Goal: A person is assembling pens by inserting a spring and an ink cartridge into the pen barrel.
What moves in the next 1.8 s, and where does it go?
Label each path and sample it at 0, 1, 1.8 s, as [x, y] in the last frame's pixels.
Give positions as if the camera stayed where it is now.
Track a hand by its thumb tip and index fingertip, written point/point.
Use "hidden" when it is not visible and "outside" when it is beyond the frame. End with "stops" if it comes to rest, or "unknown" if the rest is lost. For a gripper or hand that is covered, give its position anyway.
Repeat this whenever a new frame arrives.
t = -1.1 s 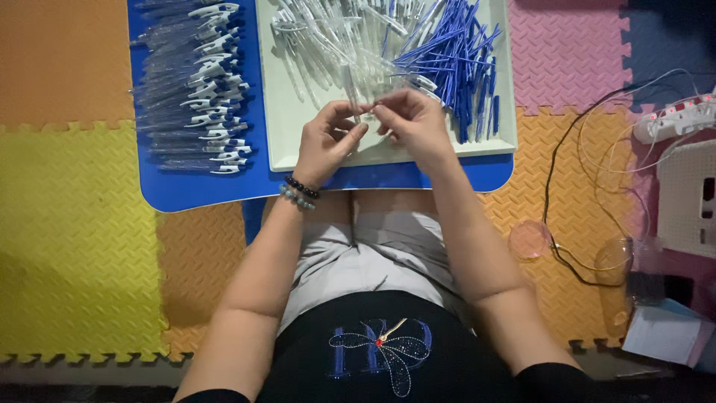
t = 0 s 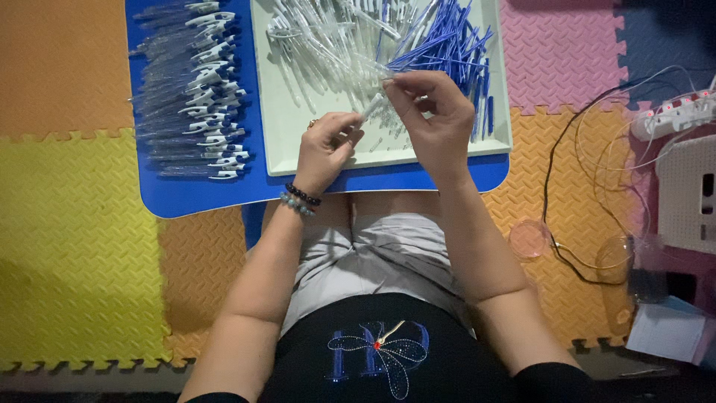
right hand: [391, 88]/[395, 84] [473, 91]/[473, 86] [444, 57]/[475, 24]

